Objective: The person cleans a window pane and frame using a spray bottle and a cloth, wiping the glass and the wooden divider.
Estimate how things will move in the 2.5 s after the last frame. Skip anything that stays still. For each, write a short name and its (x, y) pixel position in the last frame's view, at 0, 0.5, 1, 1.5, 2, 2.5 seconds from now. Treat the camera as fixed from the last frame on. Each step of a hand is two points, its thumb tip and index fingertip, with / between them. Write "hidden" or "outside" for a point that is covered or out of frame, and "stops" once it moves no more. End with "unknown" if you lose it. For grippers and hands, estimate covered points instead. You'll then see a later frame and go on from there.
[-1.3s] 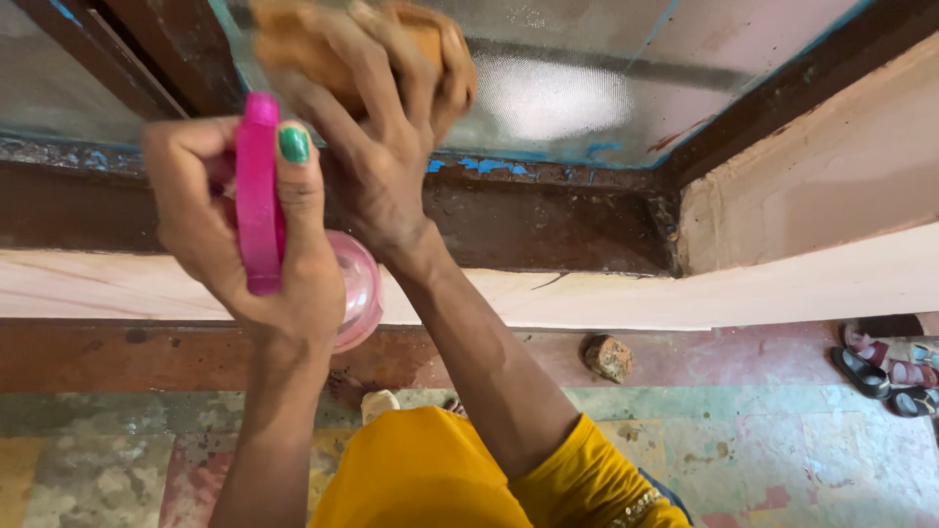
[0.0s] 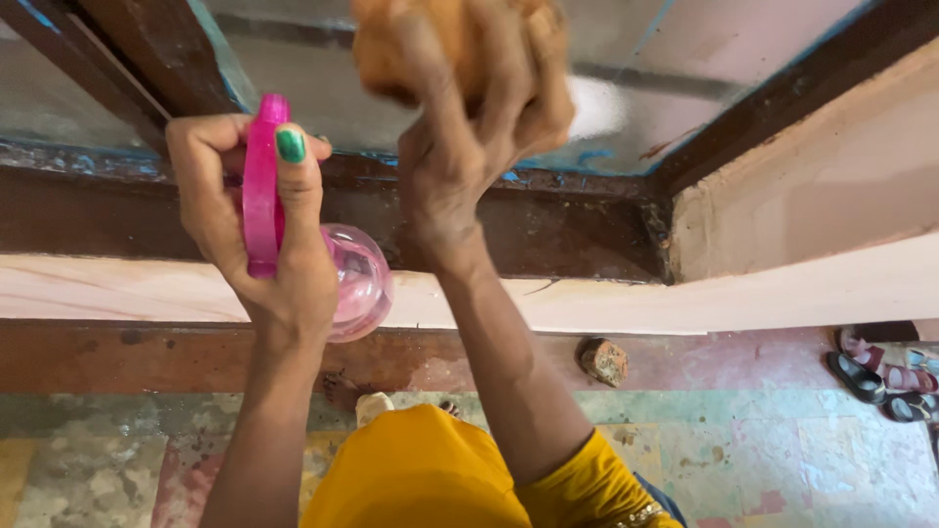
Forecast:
pink spray bottle: (301, 223) (348, 231) (434, 226) (503, 236) (574, 230) (598, 225)
orange cloth: (452, 48) (506, 37) (573, 64) (579, 122) (618, 147) (661, 142)
left hand: (291, 134)/(274, 158) (362, 145)/(337, 165) (458, 149)/(427, 170) (546, 165)/(512, 180) (628, 168)/(586, 176) (645, 165)/(607, 176)
right hand: (447, 85)/(416, 41) (504, 49)/outside (532, 89)/(535, 66) (571, 136)/(565, 108) (584, 151)/(605, 126) (641, 169)/(672, 115)

